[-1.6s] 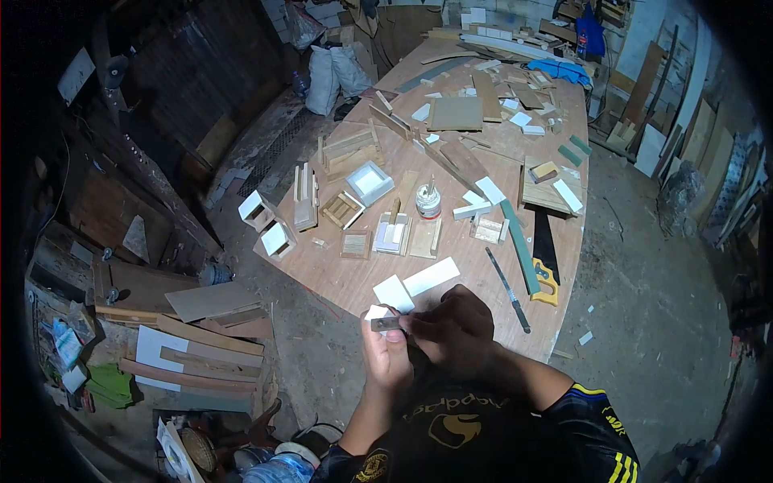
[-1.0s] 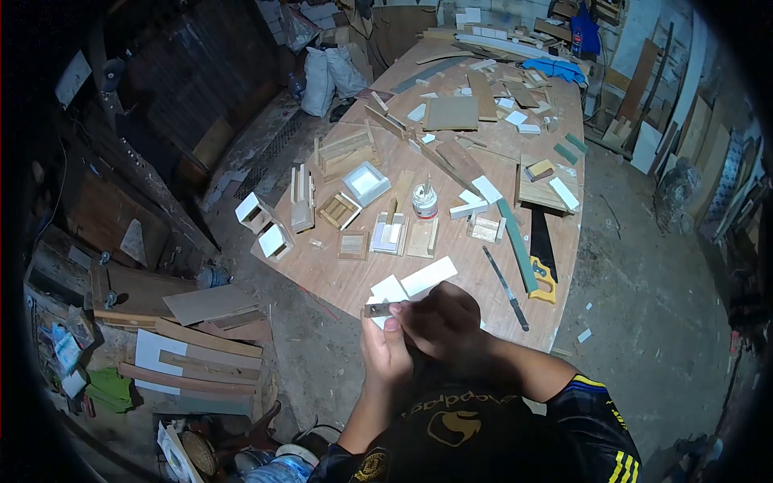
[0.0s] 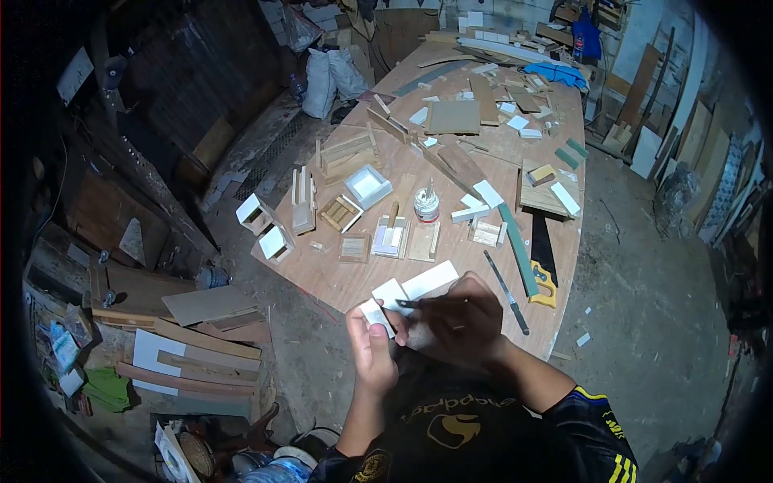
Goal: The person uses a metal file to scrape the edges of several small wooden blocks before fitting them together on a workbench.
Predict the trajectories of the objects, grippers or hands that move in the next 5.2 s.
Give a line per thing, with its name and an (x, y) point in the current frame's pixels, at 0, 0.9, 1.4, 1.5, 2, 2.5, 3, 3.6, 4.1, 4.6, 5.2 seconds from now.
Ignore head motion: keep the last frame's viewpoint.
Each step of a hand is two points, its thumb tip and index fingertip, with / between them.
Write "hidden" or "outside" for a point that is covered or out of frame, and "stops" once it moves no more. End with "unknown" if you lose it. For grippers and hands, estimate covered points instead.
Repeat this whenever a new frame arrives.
small white-faced wooden block: (377, 318) (383, 326) (384, 331) (382, 331) (367, 328) (375, 323) (382, 325) (389, 337) stops
small flat metal file: (411, 304) (390, 324) (388, 324) (385, 319) (441, 295) (400, 314) (390, 323) (380, 301) (399, 338) (396, 349) (392, 345)
left hand: (374, 324)/(382, 300) (373, 333)/(389, 311) (379, 343)/(387, 320) (378, 342)/(387, 322) (347, 336)/(375, 312) (370, 328)/(382, 315) (375, 333)/(388, 315) (388, 348)/(391, 331) (387, 351)/(385, 327) (391, 355)/(385, 328) (394, 351)/(384, 329)
right hand: (433, 307)/(428, 303) (410, 334)/(404, 325) (406, 334)/(402, 327) (405, 325)/(401, 319) (435, 299)/(442, 293) (418, 321)/(415, 312) (411, 332)/(405, 324) (409, 319)/(401, 309) (427, 341)/(417, 333) (431, 349)/(410, 342) (423, 346)/(411, 344)

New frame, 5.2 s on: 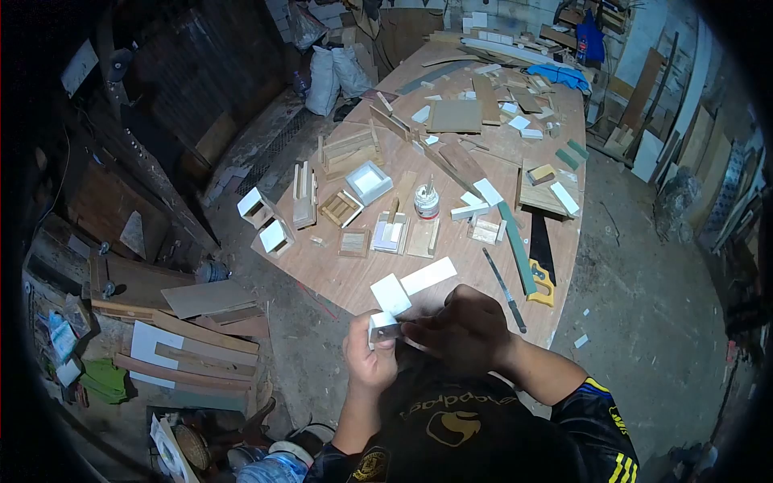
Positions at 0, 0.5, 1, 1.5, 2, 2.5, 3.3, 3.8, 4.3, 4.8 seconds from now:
small white-faced wooden block: (382, 327) (374, 325) (377, 327) (380, 327) (382, 325) (382, 326) (369, 327) (376, 330) (375, 330) (360, 354)
small flat metal file: (388, 332) (397, 332) (389, 333) (382, 335) (386, 333) (387, 332) (400, 324) (385, 337) (382, 338) (413, 278)
left hand: (389, 338)/(381, 317) (379, 333)/(373, 316) (383, 338)/(377, 318) (390, 335)/(380, 318) (378, 338)/(386, 318) (367, 338)/(382, 323) (360, 338)/(374, 321) (377, 346)/(370, 322) (377, 341)/(375, 322) (347, 369)/(356, 343)
right hand: (418, 334)/(406, 331) (425, 335)/(415, 329) (425, 333)/(405, 326) (413, 333)/(401, 333) (411, 337)/(402, 334) (413, 340)/(406, 329) (433, 330)/(421, 321) (411, 339)/(399, 332) (409, 341)/(402, 332) (439, 294)/(429, 288)

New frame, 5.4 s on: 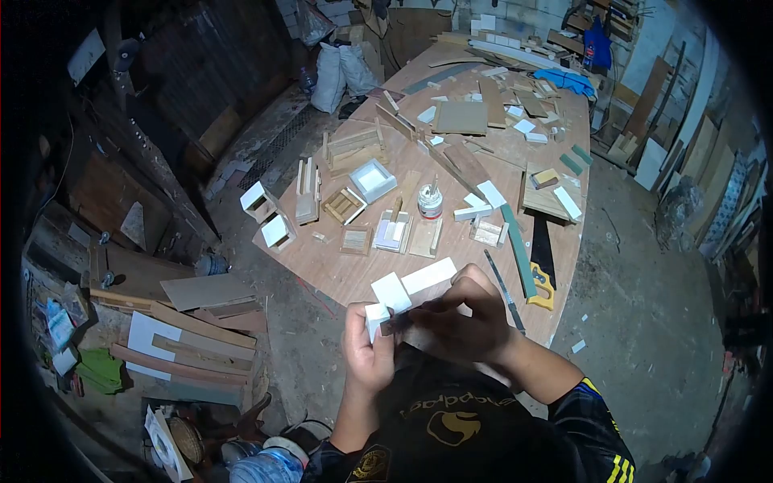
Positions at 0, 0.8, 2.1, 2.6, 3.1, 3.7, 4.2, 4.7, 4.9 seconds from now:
small white-faced wooden block: (377, 319) (386, 321) (393, 315) stops
left hand: (380, 324)/(380, 315) (367, 322)/(388, 307) (375, 314)/(403, 308) (387, 324)/(393, 305) (386, 326)/(390, 304) (392, 327)/(387, 304) (396, 321)/(386, 300) (398, 320)/(384, 295) (378, 324)/(387, 303)
right hand: (422, 321)/(415, 314) (417, 327)/(437, 320) (423, 318)/(434, 314) (428, 324)/(424, 317) (428, 330)/(423, 320) (426, 321)/(438, 323) (425, 331)/(419, 314) stops

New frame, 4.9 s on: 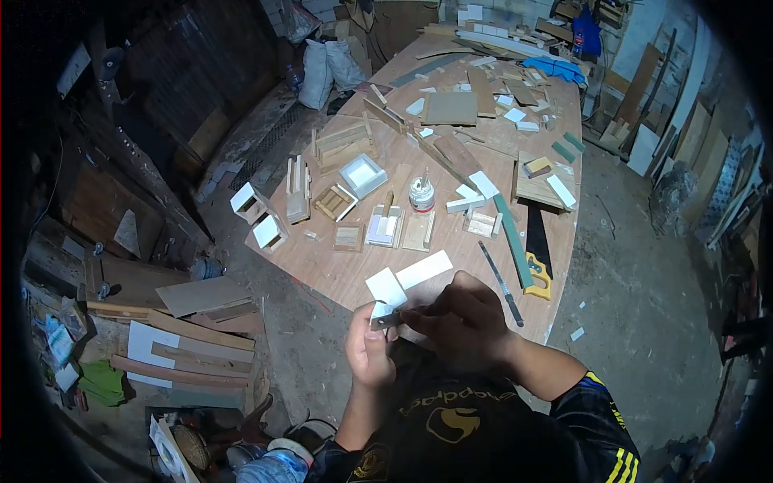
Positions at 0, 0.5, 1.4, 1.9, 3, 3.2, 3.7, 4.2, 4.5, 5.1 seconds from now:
small white-faced wooden block: (382, 314) (381, 317) (389, 323) (386, 323) (380, 325) (381, 324) (375, 328) (377, 324) (376, 322) (375, 318)
small flat metal file: (386, 321) (396, 324) (394, 318) (394, 333) (417, 316) (403, 323) (392, 332) (387, 330) (385, 328) (381, 320)
left hand: (372, 326)/(381, 303) (374, 332)/(381, 308) (395, 326)/(389, 308) (376, 340)/(387, 316) (368, 336)/(388, 317) (366, 330)/(388, 310) (372, 341)/(372, 319) (375, 336)/(370, 316) (377, 331)/(370, 315) (381, 327)/(366, 312)
right hand: (418, 331)/(409, 316) (434, 326)/(416, 318) (428, 328)/(414, 315) (426, 339)/(414, 328) (435, 326)/(435, 313) (424, 333)/(429, 322) (420, 337)/(409, 324) (418, 330)/(402, 321) (420, 330)/(401, 323) (407, 329)/(402, 317)

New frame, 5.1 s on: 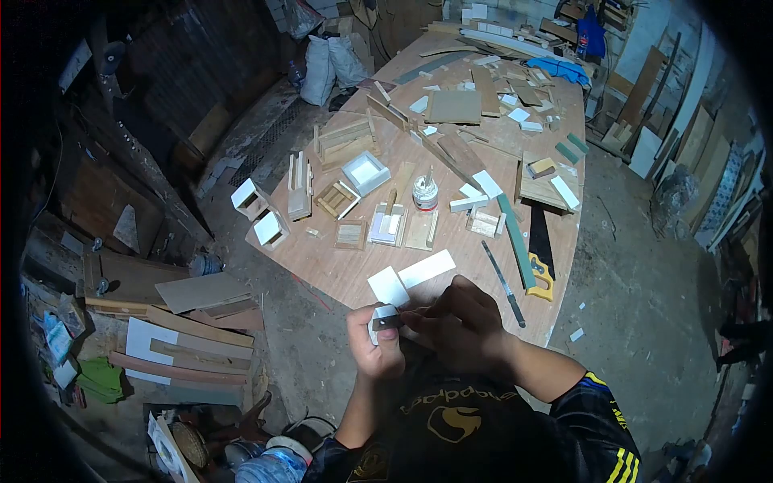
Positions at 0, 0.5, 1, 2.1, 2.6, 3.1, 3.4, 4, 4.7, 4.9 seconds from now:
small white-faced wooden block: (382, 320) (381, 316) (374, 312) (382, 247) (391, 250) (397, 243) (390, 240) (370, 241) (347, 229) (349, 236)
small flat metal file: (389, 322) (386, 316) (387, 312) (378, 242) (386, 238) (392, 231) (380, 233) (359, 232) (337, 217) (335, 222)
left hand: (389, 329)/(373, 313) (389, 323)/(376, 307) (375, 319)/(370, 304) (383, 254)/(386, 246) (381, 255)/(388, 246) (400, 253)/(391, 235) (392, 255)/(387, 236) (361, 244)/(367, 241) (354, 237)/(353, 228) (344, 239)/(354, 234)
right hand: (415, 331)/(411, 319) (415, 329)/(409, 314) (426, 323)/(405, 309) (395, 258)/(388, 245) (412, 252)/(398, 237) (417, 241)/(404, 229) (404, 250)/(391, 233) (384, 248)/(369, 229) (357, 237)/(346, 218) (356, 243)/(343, 221)

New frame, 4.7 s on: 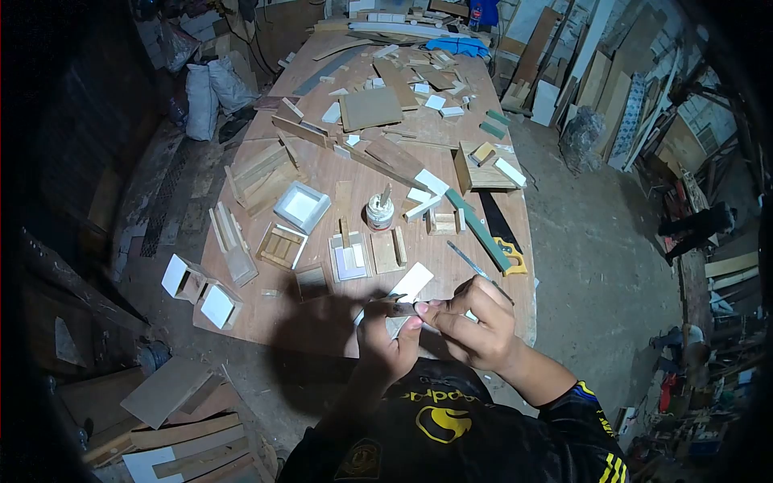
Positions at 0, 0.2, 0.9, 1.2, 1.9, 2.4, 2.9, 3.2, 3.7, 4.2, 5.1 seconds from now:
small white-faced wooden block: (396, 309) (396, 314) (387, 310) (403, 311) (427, 302) (417, 306) (385, 316) (420, 300) (415, 308) (413, 322) (383, 332)
small flat metal file: (403, 309) (399, 314) (426, 307) (419, 313) (439, 305) (433, 302) (473, 252) (463, 293) (424, 316) (458, 261) (430, 324)
left hand: (414, 317)/(398, 304) (397, 322)/(395, 308) (400, 319)/(393, 299) (414, 321)/(399, 301) (434, 311)/(417, 287) (431, 309)/(416, 283) (403, 334)/(397, 300) (433, 309)/(423, 283) (430, 321)/(418, 298) (429, 338)/(418, 316) (386, 330)/(387, 331)
right hand: (438, 322)/(425, 309) (435, 327)/(422, 313) (449, 310)/(442, 302) (457, 313)/(442, 307) (469, 307)/(461, 302) (464, 303)/(458, 303) (486, 263)/(484, 256) (488, 295)/(484, 286) (459, 322)/(446, 318) (471, 272)/(467, 266) (437, 325)/(438, 322)

